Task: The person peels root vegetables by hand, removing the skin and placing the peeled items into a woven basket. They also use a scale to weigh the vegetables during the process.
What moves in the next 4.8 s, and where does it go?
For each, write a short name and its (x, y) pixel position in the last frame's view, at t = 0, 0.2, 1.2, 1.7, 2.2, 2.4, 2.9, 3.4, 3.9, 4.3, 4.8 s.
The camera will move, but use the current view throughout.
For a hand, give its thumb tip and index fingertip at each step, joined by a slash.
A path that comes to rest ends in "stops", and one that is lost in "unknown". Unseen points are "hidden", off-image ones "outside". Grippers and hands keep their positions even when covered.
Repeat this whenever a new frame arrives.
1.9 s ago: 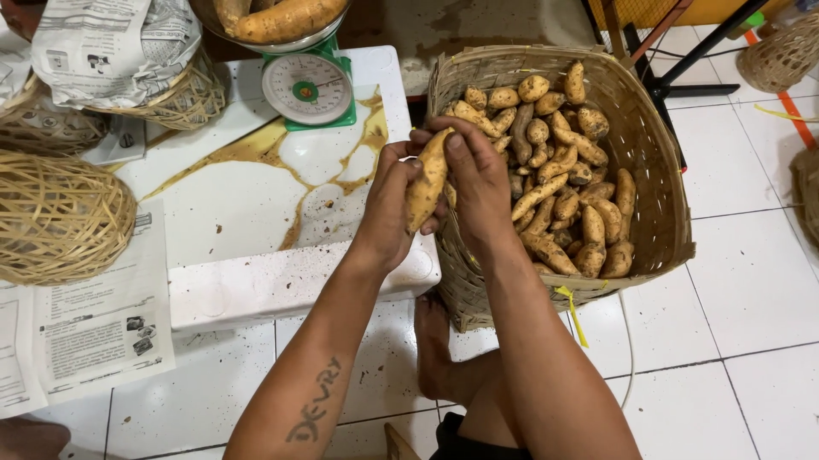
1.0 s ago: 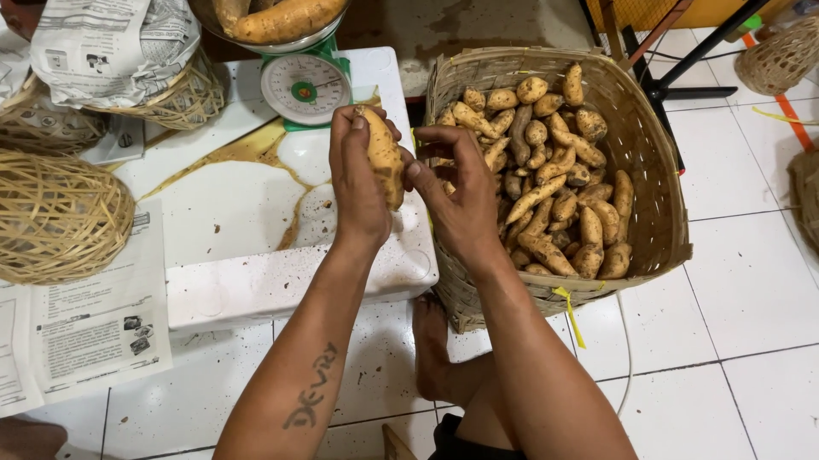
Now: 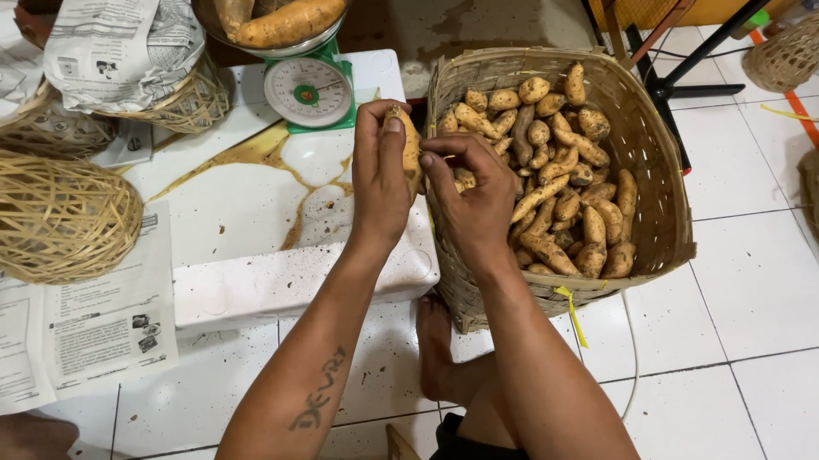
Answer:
tapered yellow sweet potato: (404, 151) (406, 142) (436, 167) (433, 172) (430, 156) (432, 158) (447, 173) (427, 150) (422, 144) (409, 141) (409, 142)
left hand: (393, 121)/(407, 111) (401, 127)/(413, 118) (426, 140)/(442, 115) (413, 139)/(418, 101) (423, 154)/(407, 102) (430, 164)/(416, 107) (438, 170)/(439, 115) (424, 156)/(416, 101) (428, 149)/(435, 119) (433, 155)/(441, 131) (430, 157)/(443, 136)
right hand: (425, 152)/(426, 142) (429, 153)/(428, 152) (424, 159)/(415, 135) (441, 150)/(416, 137) (451, 156)/(426, 153) (460, 157)/(435, 159) (462, 145)/(434, 148) (441, 153)/(425, 129) (442, 146)/(438, 134) (448, 155)/(444, 146) (450, 155)/(444, 148)

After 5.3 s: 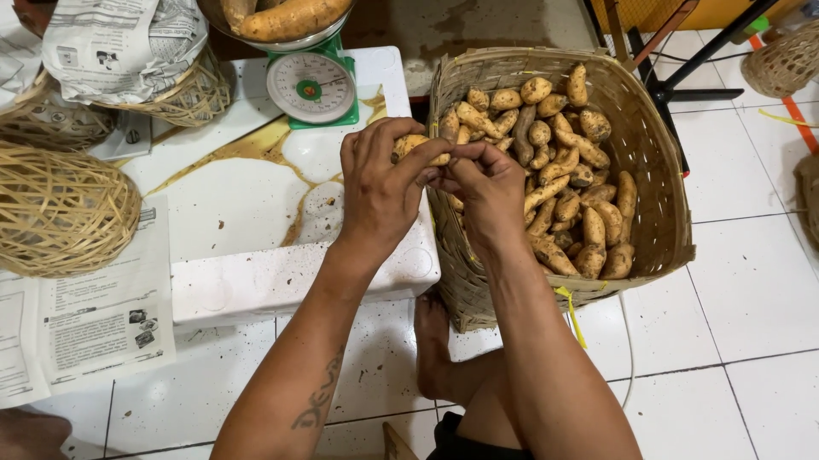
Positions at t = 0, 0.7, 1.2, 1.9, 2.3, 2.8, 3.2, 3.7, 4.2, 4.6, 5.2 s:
tapered yellow sweet potato: (416, 149) (411, 142) (420, 146) (425, 151) (427, 162) (429, 160) (427, 154) (428, 161) (428, 172) (422, 160) (422, 162)
left hand: (435, 164)/(448, 146) (430, 154)/(442, 130) (438, 162)/(453, 140) (428, 153)/(443, 124) (428, 166)/(447, 143) (421, 157)/(444, 130) (421, 153)/(440, 124) (424, 163)/(441, 140) (417, 164)/(442, 147) (420, 165)/(433, 138) (433, 174)/(442, 152)
right hand: (456, 162)/(451, 155) (454, 155)/(446, 146) (461, 156)/(457, 146) (453, 153)/(451, 144) (452, 168)/(450, 162) (468, 150)/(451, 152) (449, 155)/(449, 145) (451, 165)/(450, 158) (461, 164)/(447, 158) (447, 163)/(443, 154) (458, 170)/(450, 161)

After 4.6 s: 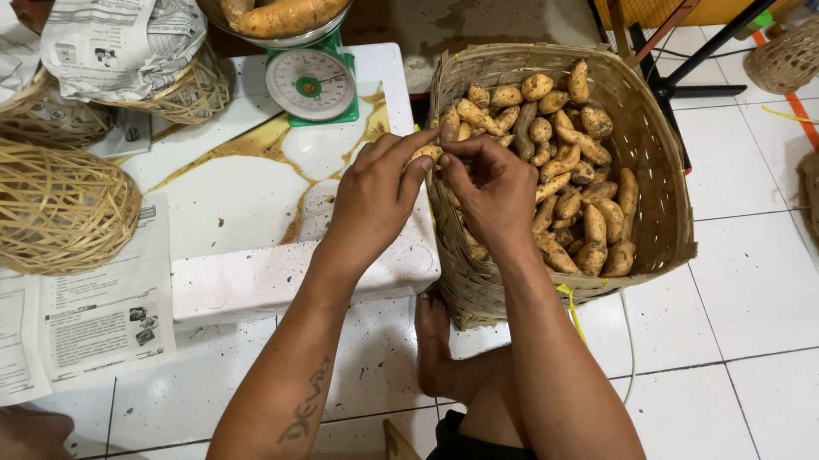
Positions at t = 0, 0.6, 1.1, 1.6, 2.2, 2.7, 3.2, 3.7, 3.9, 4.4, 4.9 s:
tapered yellow sweet potato: (425, 156) (424, 158) (416, 155) (418, 157) (425, 154) (425, 156) (422, 159) (430, 169) (427, 163) (423, 163) (428, 174)
left hand: (422, 161)/(435, 134) (436, 170)/(445, 148) (427, 167)/(438, 141) (426, 170)/(437, 148) (429, 165)/(443, 135) (428, 168)/(439, 138) (433, 175)/(437, 144) (441, 185)/(447, 155) (442, 177)/(445, 146) (439, 176)/(442, 147) (439, 185)/(444, 163)

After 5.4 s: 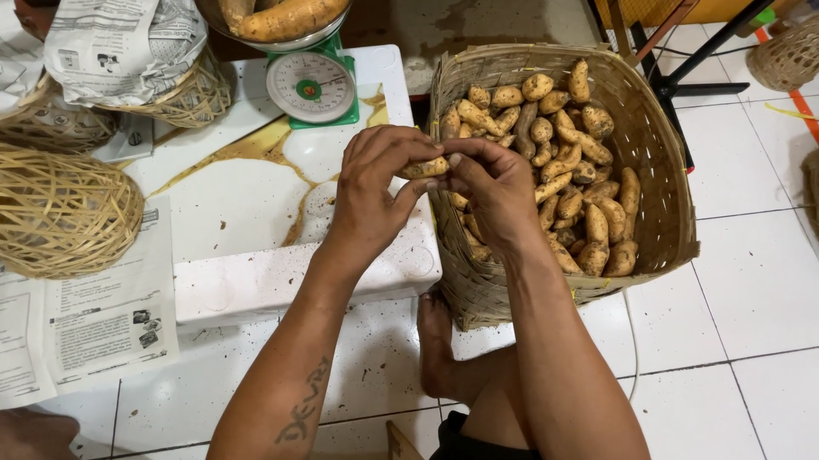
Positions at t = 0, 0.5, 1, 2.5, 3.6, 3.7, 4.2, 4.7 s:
tapered yellow sweet potato: (422, 167) (409, 170) (417, 182) (401, 189) (400, 186) (412, 192) (425, 186) (392, 129)
left hand: (438, 181)/(441, 154) (428, 169)/(415, 149) (422, 170)/(432, 173) (414, 191)/(419, 194) (415, 179)/(419, 188) (402, 161)/(417, 180) (421, 159)/(429, 158) (385, 143)/(392, 113)
right hand: (455, 163)/(447, 150) (436, 165)/(439, 138) (454, 159)/(444, 151) (448, 174)/(438, 166) (455, 171)/(440, 166) (446, 162)/(432, 150) (448, 136)/(422, 142) (401, 140)/(400, 84)

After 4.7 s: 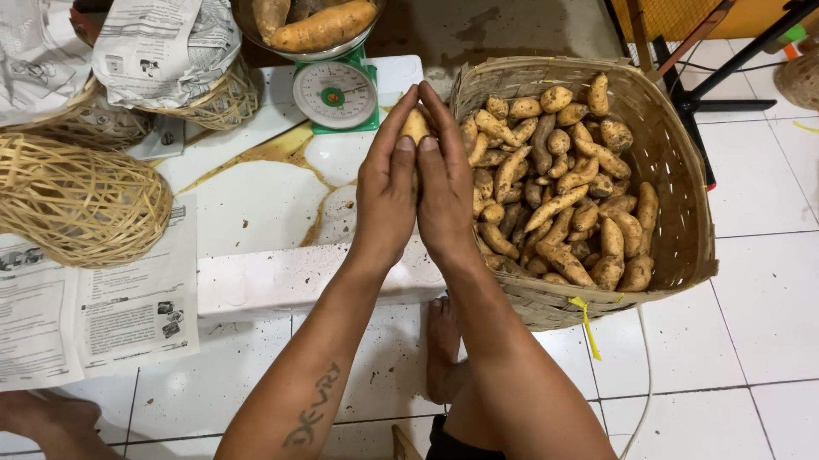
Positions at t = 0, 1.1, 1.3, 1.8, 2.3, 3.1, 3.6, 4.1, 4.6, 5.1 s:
tapered yellow sweet potato: (415, 134) (433, 176) (403, 153) (407, 146) (430, 135) (425, 145) (420, 141) (406, 177) (392, 129) (392, 130)
left hand: (407, 147)/(415, 119) (425, 164)/(411, 136) (371, 138)/(371, 108) (394, 139)/(388, 105) (426, 151)/(415, 111) (413, 133)/(414, 94) (410, 133)/(407, 86) (391, 132)/(384, 95) (388, 121)/(388, 112) (386, 124)/(385, 111)
right hand: (423, 145)/(424, 92) (450, 143)/(416, 153) (400, 168)/(420, 108) (416, 160)/(415, 119) (435, 146)/(438, 104) (424, 160)/(435, 119) (413, 166)/(426, 119) (402, 173)/(416, 122) (382, 189)/(399, 129) (400, 184)/(410, 125)

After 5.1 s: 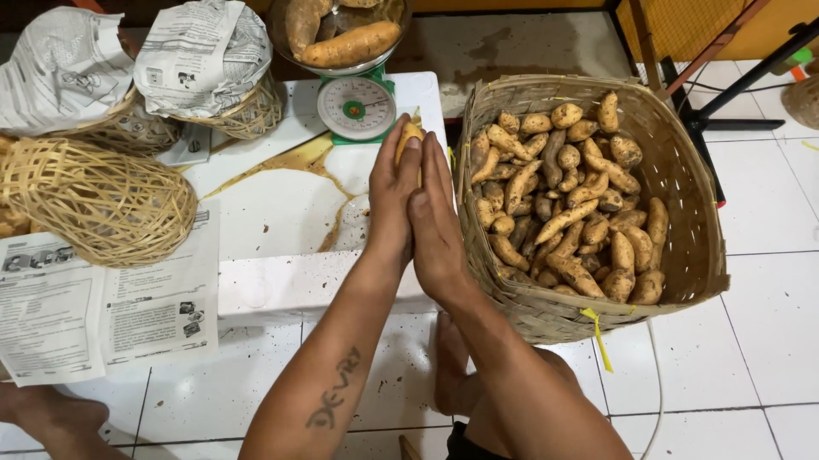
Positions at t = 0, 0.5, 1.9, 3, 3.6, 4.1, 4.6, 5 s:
tapered yellow sweet potato: (409, 141) (416, 150) (423, 185) (425, 190) (435, 193) (414, 166) (406, 169) (394, 171)
left hand: (404, 135)/(401, 123) (406, 142)/(407, 129) (405, 150)/(416, 137) (408, 165)/(428, 153) (430, 195)/(446, 177) (391, 161)/(404, 154) (393, 168)/(398, 168) (388, 149)/(391, 158)
right hand: (418, 188)/(427, 136) (431, 183)/(438, 142) (425, 183)/(420, 140) (441, 173)/(423, 133) (450, 167)/(433, 126) (426, 172)/(413, 126) (412, 179)/(403, 133) (399, 196)/(401, 144)

